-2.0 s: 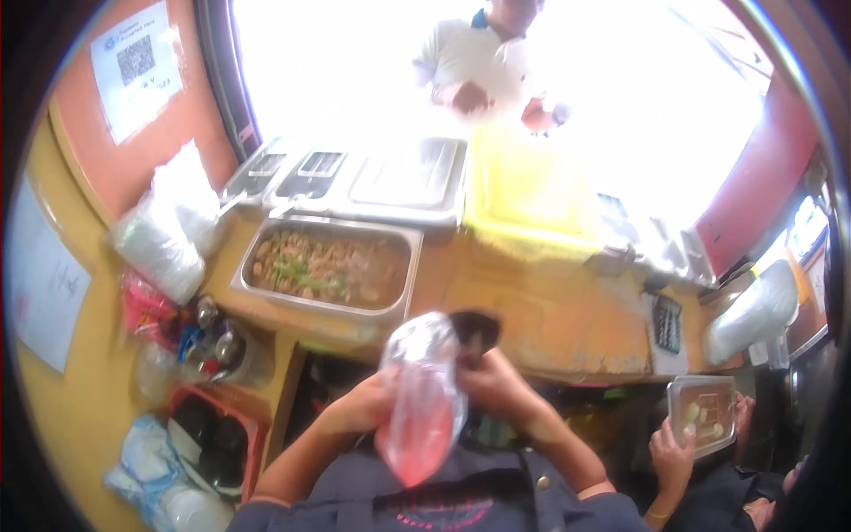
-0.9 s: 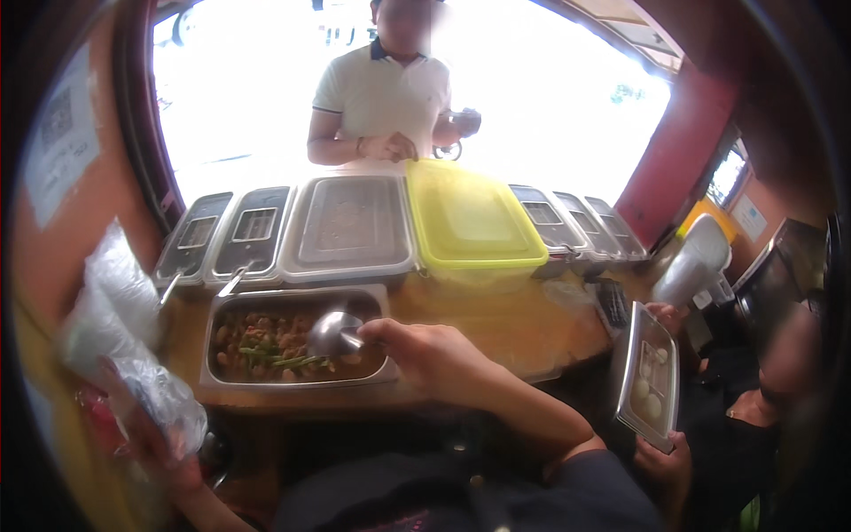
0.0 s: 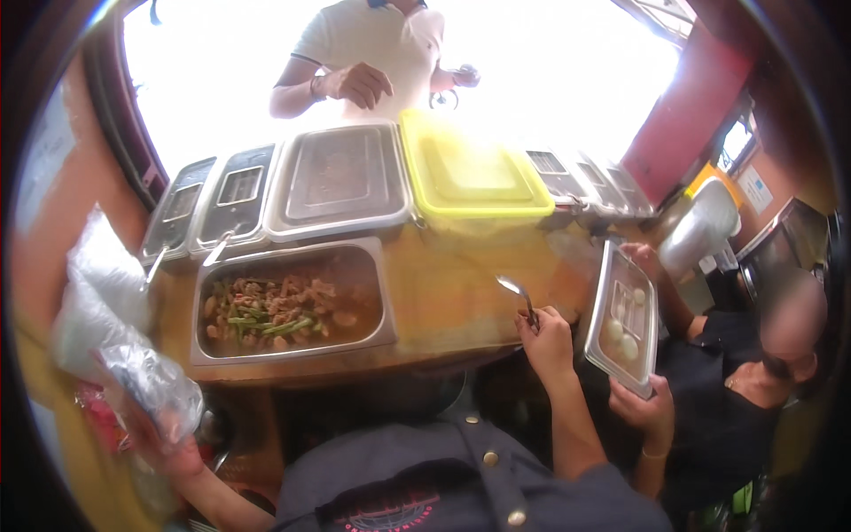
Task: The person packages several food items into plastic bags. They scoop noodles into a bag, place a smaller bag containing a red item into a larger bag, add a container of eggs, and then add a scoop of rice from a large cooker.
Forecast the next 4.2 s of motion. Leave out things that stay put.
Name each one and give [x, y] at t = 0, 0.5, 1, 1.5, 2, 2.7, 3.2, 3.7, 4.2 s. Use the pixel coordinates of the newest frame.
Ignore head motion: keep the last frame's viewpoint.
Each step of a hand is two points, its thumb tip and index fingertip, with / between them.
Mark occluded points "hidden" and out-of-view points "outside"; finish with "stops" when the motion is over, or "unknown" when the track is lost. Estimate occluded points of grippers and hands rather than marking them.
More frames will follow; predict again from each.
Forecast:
red plate covered in a plastic bag: [146, 396] [156, 366] [165, 353] [145, 357] [140, 379] [143, 379] [191, 382] [217, 343] [157, 343]
metal serving spoon: [519, 295] [529, 320] [544, 398] [651, 416] [356, 225] [370, 262] [363, 277] [369, 280] [273, 294]
large clear lid with handle and notch: hidden hidden [485, 320] [468, 389] [298, 309] [287, 313] [284, 304] [290, 302] [228, 308]
steel pan of meat and green beans: [290, 305] [290, 305] [290, 305] [290, 305] [290, 305] [290, 305] [284, 312] [291, 309] [228, 316]
left hand: [143, 412]/[126, 384] [172, 382]/[134, 347] [141, 360]/[138, 327] [112, 373]/[110, 326] [106, 407]/[107, 366] [131, 344]/[132, 322] [155, 358]/[171, 351] [176, 320]/[194, 321] [132, 328]/[149, 327]
right hand: [513, 323]/[520, 315] [539, 345]/[552, 316] [563, 363]/[566, 357] [644, 379]/[652, 367] [400, 238]/[401, 231] [382, 289]/[406, 284] [381, 298]/[401, 300] [383, 302]/[406, 311] [313, 318]/[324, 323]

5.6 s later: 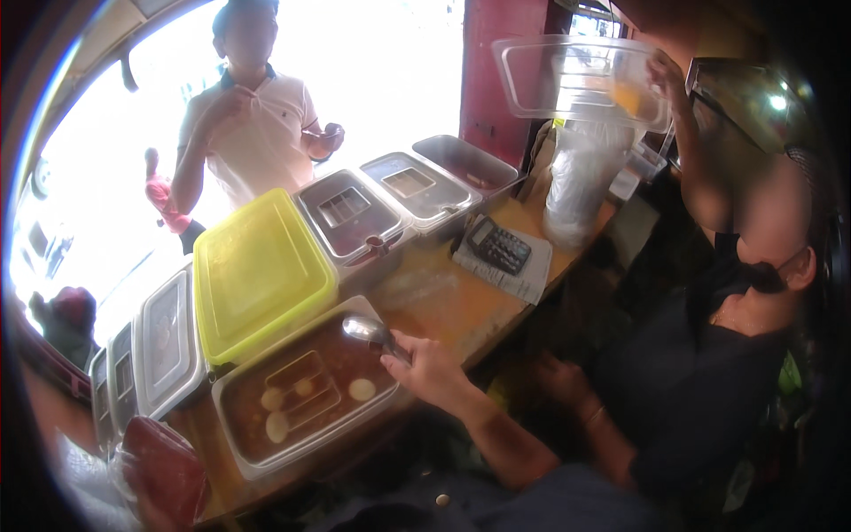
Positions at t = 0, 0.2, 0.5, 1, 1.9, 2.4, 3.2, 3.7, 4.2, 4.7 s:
red plate covered in a plastic bag: [162, 472] [172, 447] [166, 448] hidden hidden outside [380, 464] [321, 412] [489, 326] [555, 292]
metal serving spoon: [371, 334] [356, 347] [336, 358] [147, 469] outside hidden hidden hidden hidden hidden
left hand: [120, 463]/[138, 445] [131, 445]/[151, 433] [120, 453]/[135, 440] unknown
right hand: [386, 357]/[386, 344] [371, 371]/[375, 352] [360, 370]/[359, 343] [166, 493]/[172, 496] outside [165, 530]/[163, 506] [370, 381]/[363, 398] [516, 235]/[511, 238] [485, 242]/[469, 272] [550, 237]/[545, 245]

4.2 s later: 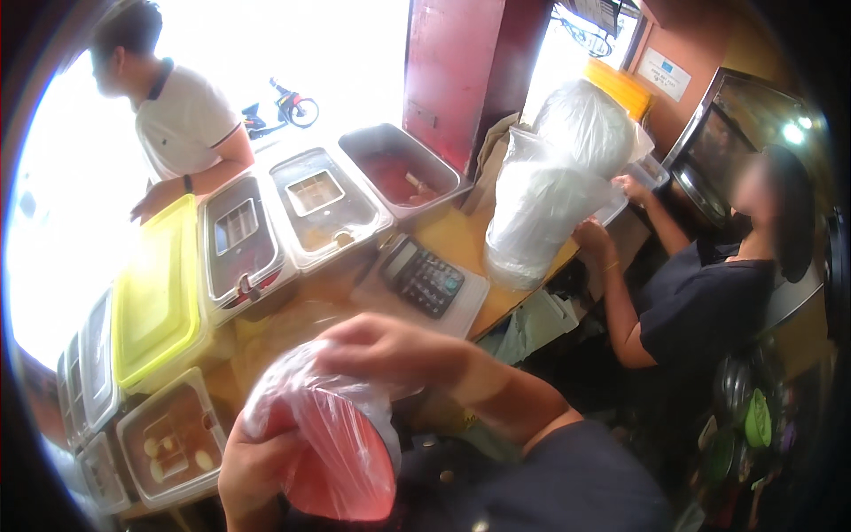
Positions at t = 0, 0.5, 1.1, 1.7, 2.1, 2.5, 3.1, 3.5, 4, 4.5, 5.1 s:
red plate covered in a plastic bag: [326, 439] [450, 383] [456, 248] [448, 239] stops
small thin plastic bag: hidden hidden [382, 306] [356, 297] [356, 290] [379, 262] [433, 161] [432, 191] [435, 163] [416, 271] [352, 367]
brown fried food piece: hidden hidden hidden hidden hidden [416, 195] [416, 195] [414, 179] [411, 163] [404, 250] [365, 376]
left hand: [307, 430]/[302, 381] [439, 345]/[443, 323] [375, 306]/[371, 290] [326, 296]/[331, 292] [336, 250]/[326, 241] [353, 266]/[350, 242] [468, 221]/[480, 232] [446, 230]/[447, 232] [443, 253]/[448, 253] [355, 291]/[396, 277] [287, 374]/[276, 375]
right hand: [322, 341]/[310, 368] [466, 297]/[458, 305] [478, 248]/[472, 220] [388, 288]/[390, 263] [385, 240]/[377, 246] [398, 254]/[391, 265] [425, 158]/[414, 143] [414, 185]/[417, 187] [432, 142]/[415, 148] [448, 219]/[407, 210] [410, 345]/[376, 309]

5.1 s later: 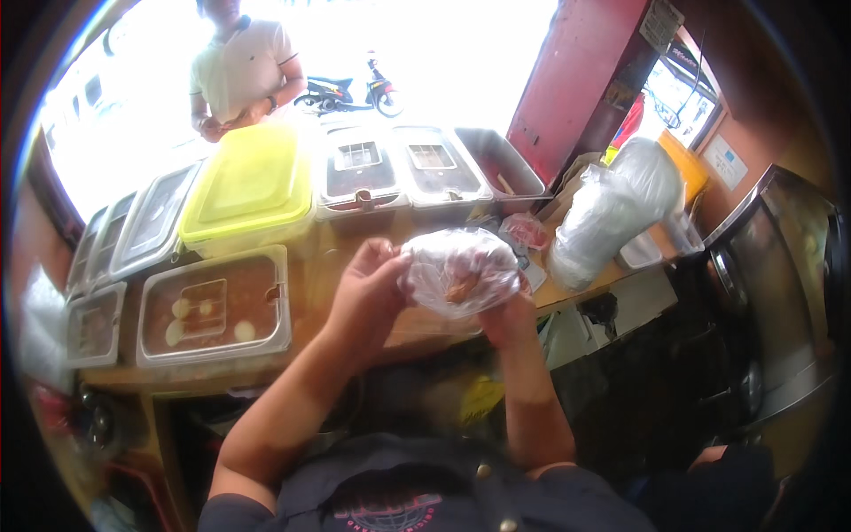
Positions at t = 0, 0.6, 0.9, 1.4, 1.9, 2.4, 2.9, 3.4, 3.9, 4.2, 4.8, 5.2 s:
red plate covered in a plastic bag: [525, 233] [525, 233] [525, 233] [525, 233] [525, 233] [525, 233] [525, 233] [525, 233] [525, 233] [525, 233] [527, 235] [457, 265]
small thin plastic bag: [460, 270] [425, 277] [465, 321] [455, 341] [462, 319] [425, 318] [389, 347] [355, 368] [399, 290] [389, 291] [399, 286] hidden
narrow clear lid with handle: [406, 312] [406, 312] [406, 312] [406, 312] [406, 312] [406, 312] [406, 312] [416, 296] [514, 156] [494, 165] [505, 161] [505, 161]
left hand: [408, 256]/[393, 256] [445, 332]/[442, 286] [448, 363]/[447, 363] [451, 322]/[468, 297] [455, 327]/[456, 309] [424, 335]/[426, 319] [380, 352]/[374, 326] [341, 362]/[344, 340] [389, 292]/[390, 281] [392, 308]/[384, 286] [417, 290]/[403, 257] [410, 239]/[419, 241]
right hand: [508, 269]/[489, 237] [428, 271]/[418, 254] [546, 188]/[538, 200] [451, 365]/[441, 372] [471, 312]/[479, 301] [444, 329]/[448, 318] [422, 350]/[416, 320] [513, 309]/[495, 291] [543, 174]/[543, 167] [529, 180]/[533, 180] [542, 244]/[541, 246] [506, 268]/[502, 259]

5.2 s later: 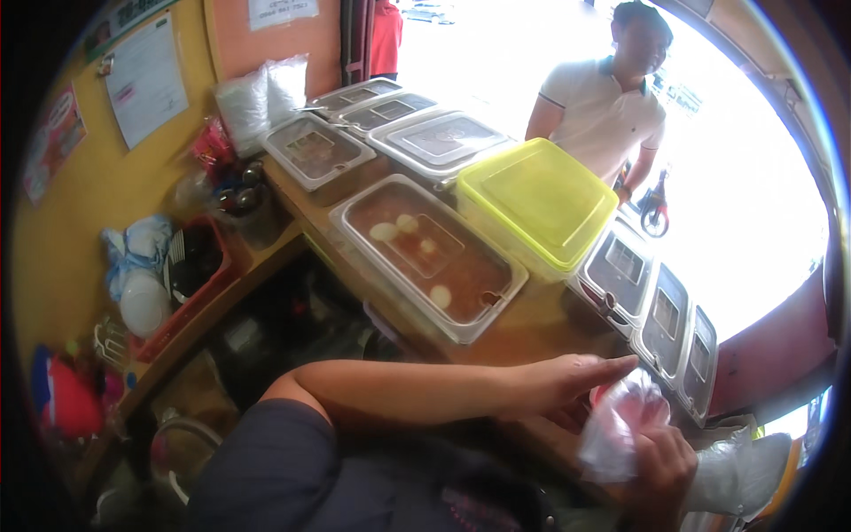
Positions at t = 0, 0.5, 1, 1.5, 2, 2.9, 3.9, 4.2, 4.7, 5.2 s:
red plate covered in a plastic bag: [625, 419] [313, 207] [247, 184] [265, 168] [265, 167] [320, 98] [362, 95] [365, 96] [370, 92] [390, 107]
wide translucent white lid: [440, 140] [440, 140] [433, 115] [358, 104] stops
metal serving tongs: hidden hidden hidden hidden hidden hidden hidden [462, 146] [488, 137] [484, 168]
left hand: [623, 373]/[618, 374] [305, 201]/[324, 190] [242, 172]/[254, 164] [257, 158]/[273, 157] [268, 156]/[286, 156] [307, 101]/[325, 95] [361, 97]/[376, 100] [365, 98]/[378, 100] [373, 95]/[384, 99] [397, 109]/[404, 113]
right hand: [644, 451]/[647, 442] [421, 166]/[420, 154] [414, 133]/[415, 127] [337, 134]/[348, 125] [301, 112]/[291, 129] [463, 178]/[471, 175] [466, 164]/[472, 170] [475, 160]/[481, 166] [498, 144]/[505, 151] [491, 164]/[493, 174]

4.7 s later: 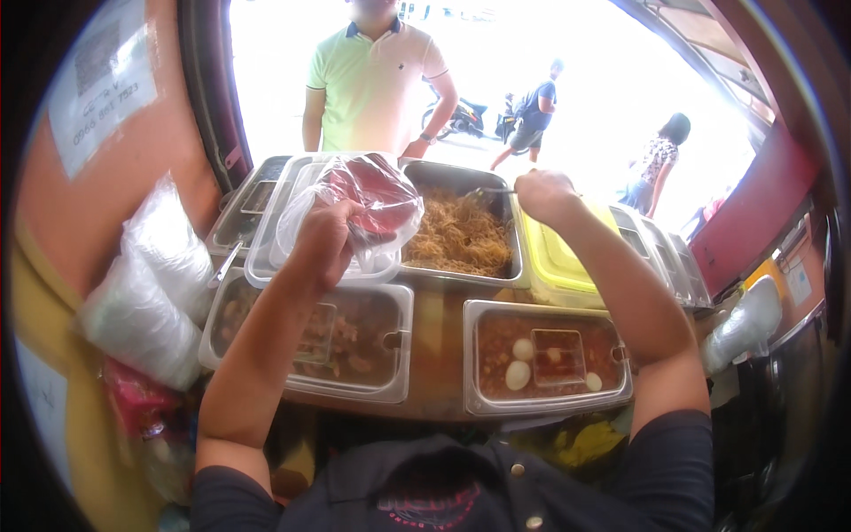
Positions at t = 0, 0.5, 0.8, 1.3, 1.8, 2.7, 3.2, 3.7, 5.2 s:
red plate covered in a plastic bag: [366, 202] [397, 211] [402, 211] [415, 212] [434, 208] [405, 202] [415, 202] [440, 206] [406, 198]
metal serving tongs: [499, 192] [510, 229] [527, 225] [542, 157] [503, 181] [499, 226] [541, 203] [512, 180] [503, 216]
first scoop of fried noodles: [463, 215] [464, 227] [465, 220] [477, 158] [451, 185] [424, 186] [431, 188] [460, 198] [425, 187]
second scoop of fried noodles: hidden hidden hidden hidden hidden [465, 232] [481, 189] [456, 173] [417, 169]
left hand: [362, 203]/[372, 199] [394, 206]/[401, 207] [401, 203]/[408, 201] [428, 203]/[438, 199] [449, 197]/[451, 186] [415, 182]/[434, 171] [415, 190]/[438, 173] [445, 190]/[456, 183] [405, 191]/[427, 174]
right hand: [522, 200]/[524, 202] [522, 225]/[518, 231] [535, 219]/[529, 227] [570, 153]/[565, 160] [540, 189]/[526, 183] [516, 223]/[522, 230] [557, 199]/[551, 209] [550, 184]/[542, 184] [514, 213]/[517, 221]

